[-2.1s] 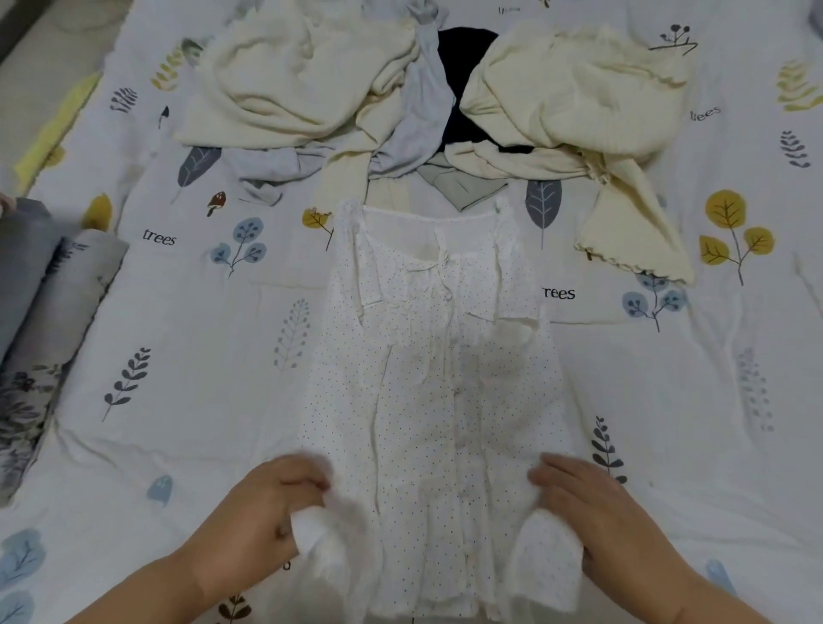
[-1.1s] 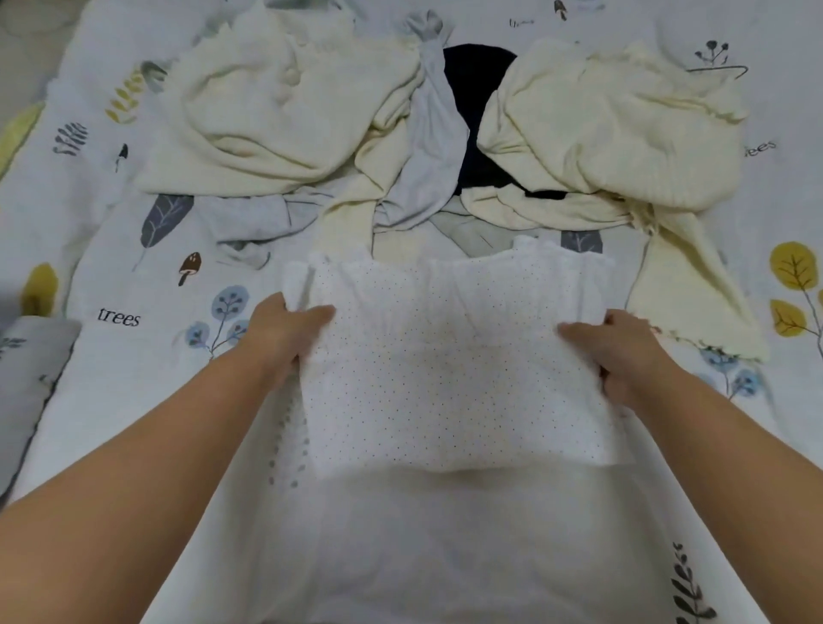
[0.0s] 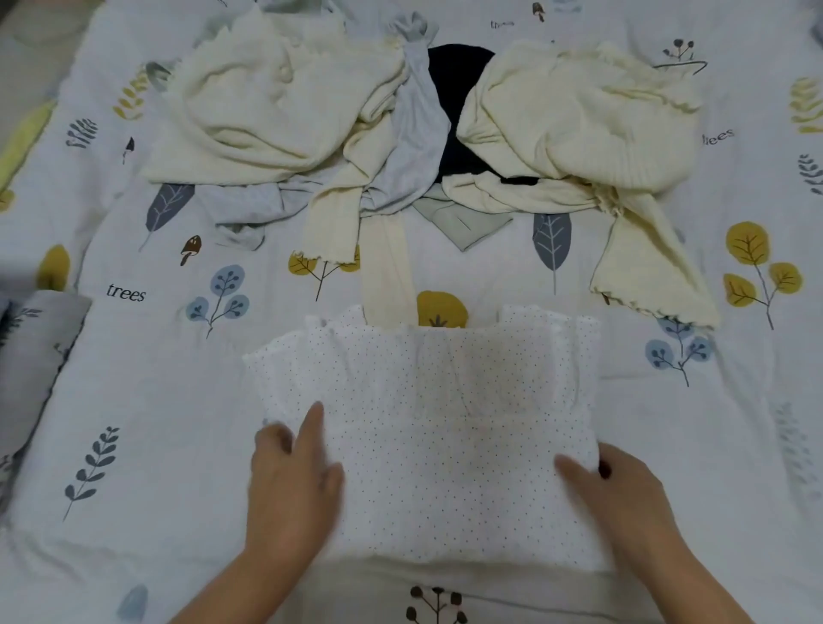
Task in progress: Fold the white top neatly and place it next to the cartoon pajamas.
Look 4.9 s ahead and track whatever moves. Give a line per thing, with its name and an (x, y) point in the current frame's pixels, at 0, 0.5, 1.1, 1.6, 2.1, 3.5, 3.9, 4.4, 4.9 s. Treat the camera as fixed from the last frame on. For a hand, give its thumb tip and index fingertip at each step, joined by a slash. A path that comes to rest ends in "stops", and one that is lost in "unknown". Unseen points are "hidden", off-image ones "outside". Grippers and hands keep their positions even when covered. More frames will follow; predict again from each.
white polka-dot top: (440, 440) (423, 442) (343, 432) (331, 437) (342, 439) hidden hidden hidden outside
left hand: (330, 467)/(315, 404) (398, 418)/(414, 386) (322, 398)/(304, 391) (273, 372)/(215, 342) (321, 423)/(278, 372) unknown
right hand: (559, 454)/(559, 468) (503, 419)/(489, 399) (326, 467)/(321, 416) (357, 433)/(387, 373) (369, 430)/(398, 376) unknown

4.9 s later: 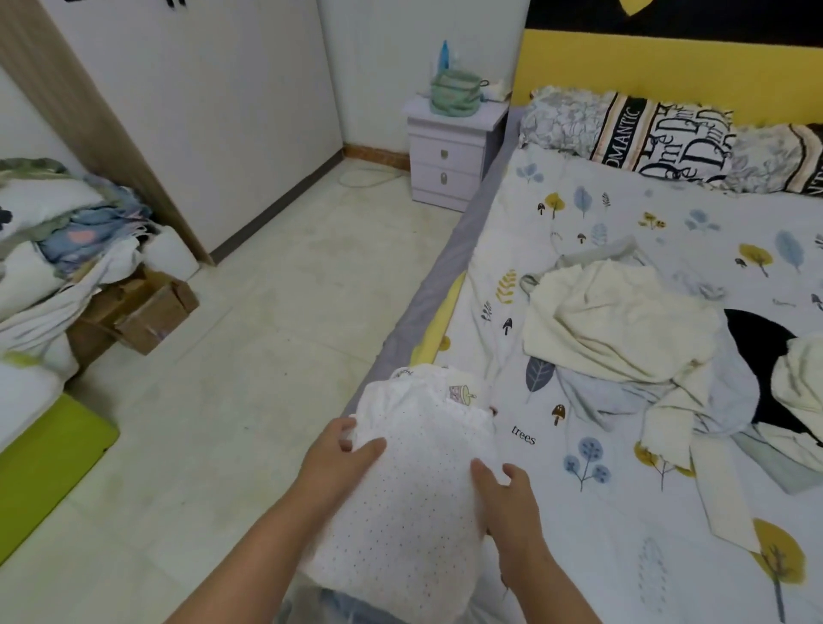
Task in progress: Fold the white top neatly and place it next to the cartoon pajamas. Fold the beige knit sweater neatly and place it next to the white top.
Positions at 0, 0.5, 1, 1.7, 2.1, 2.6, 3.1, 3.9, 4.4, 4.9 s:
white polka-dot top: (409, 495) (414, 486) (403, 487) (438, 467) stops
left hand: (382, 435)/(358, 417) (376, 405)/(372, 398) (401, 429)/(397, 389) (490, 445)/(499, 419) (756, 554)/(744, 512) outside outside/(813, 473) (634, 378)/(636, 360) unknown
right hand: (474, 459)/(491, 460) (467, 432)/(477, 420) (421, 452)/(445, 410) (519, 505)/(506, 470) outside/(810, 582) outside outside (679, 408)/(663, 395) unknown

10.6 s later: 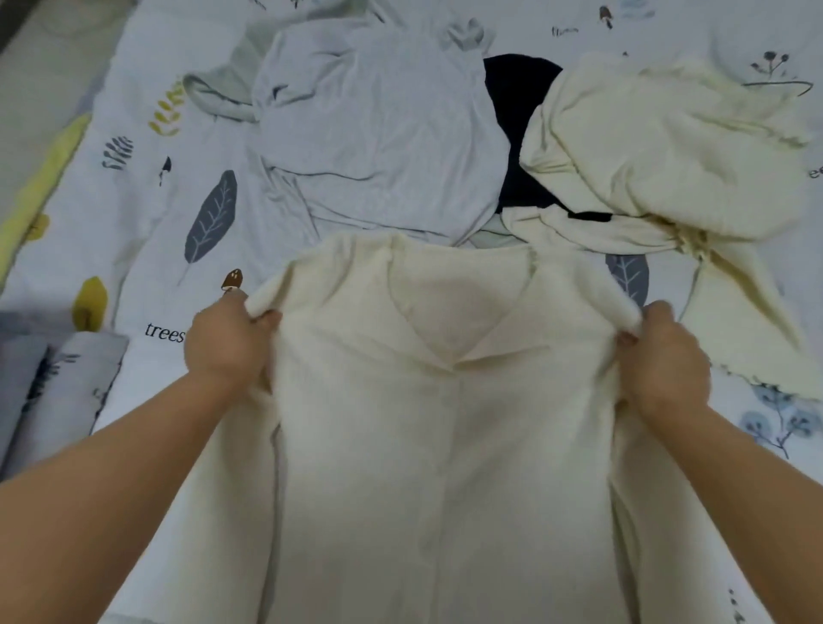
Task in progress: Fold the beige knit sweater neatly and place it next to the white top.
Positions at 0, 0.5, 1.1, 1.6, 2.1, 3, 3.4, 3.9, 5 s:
beige buttoned knit sweater: (444, 444) (446, 474) (445, 511) (449, 533) (449, 519) (449, 521) (457, 500) (462, 490) (464, 584)
left hand: (273, 310)/(250, 310) (371, 437)/(340, 375) (294, 577)/(271, 561) outside/(337, 600) (214, 582)/(198, 522) (302, 365)/(348, 328) (297, 308)/(297, 312) (446, 524)/(446, 448) (507, 565)/(563, 603)
right hand: (627, 335)/(641, 328) (503, 458)/(510, 398) outside/(635, 599) outside/(471, 544) outside/(453, 618) outside outside (497, 605)/(503, 554) outside/(483, 583)

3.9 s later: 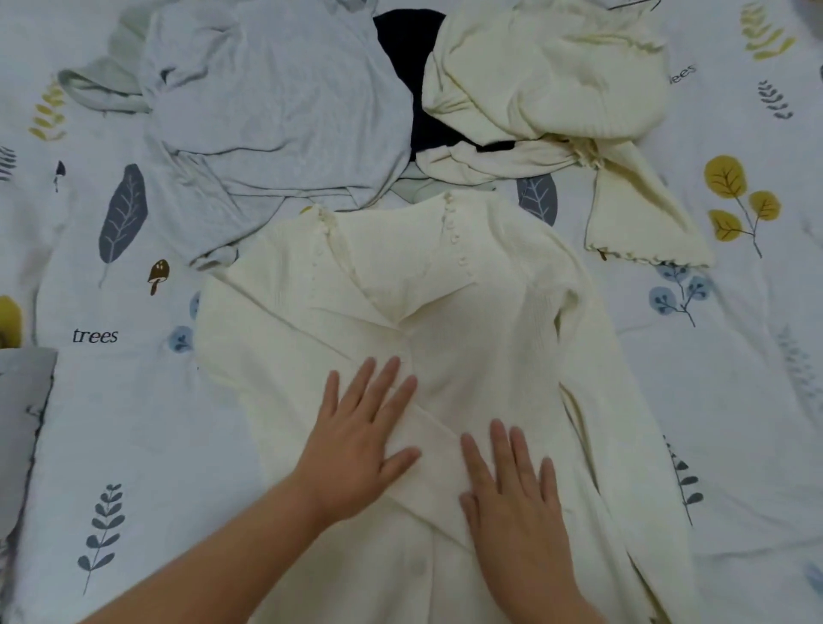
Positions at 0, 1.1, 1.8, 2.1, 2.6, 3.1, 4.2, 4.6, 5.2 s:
beige buttoned knit sweater: (424, 412) (416, 452) (413, 434) (401, 433) (402, 426) (413, 425) (416, 443) (415, 455) (390, 399)
left hand: (414, 443)/(403, 379) (448, 423)/(506, 448) (336, 551)/(369, 527) (342, 549)/(298, 503) (310, 502)/(306, 525) (325, 533)/(313, 549) (237, 605)/(309, 559) (251, 586)/(321, 569) (258, 480)/(269, 454)
right hand: (471, 498)/(473, 461) (443, 493)/(432, 447) (498, 300)/(479, 258) (500, 259)/(509, 220) (486, 320)/(517, 291) (564, 305)/(571, 278) (608, 530)/(536, 504) (564, 541)/(524, 532) (546, 444)/(571, 455)

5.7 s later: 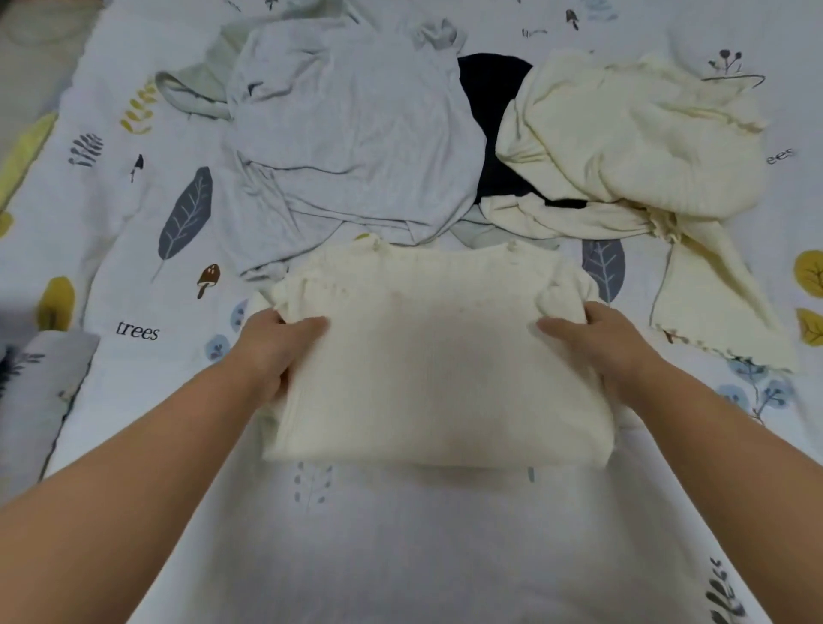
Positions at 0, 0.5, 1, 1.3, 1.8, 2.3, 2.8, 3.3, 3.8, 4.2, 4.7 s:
beige buttoned knit sweater: (437, 358) (432, 349) (430, 350) (431, 352) (432, 492) (436, 493) (346, 527) (318, 495) (312, 501) (306, 506) (318, 505)
left hand: (327, 320)/(321, 319) (374, 316)/(358, 260) (376, 449)/(380, 381) (323, 417)/(385, 376) outside/(380, 568) (464, 562)/(456, 493) (309, 443)/(400, 435) (268, 458)/(264, 432) (289, 491)/(278, 424) (224, 503)/(186, 472) (238, 528)/(203, 498)
right hand: (531, 324)/(547, 317) (513, 316)/(528, 259) (486, 432)/(495, 345) (526, 425)/(485, 361) (528, 599)/(522, 529) (583, 540)/(590, 519) (344, 562)/(372, 445) (267, 606)/(272, 538) (328, 493)/(358, 435) (357, 501)/(403, 432) (378, 517)/(426, 469)

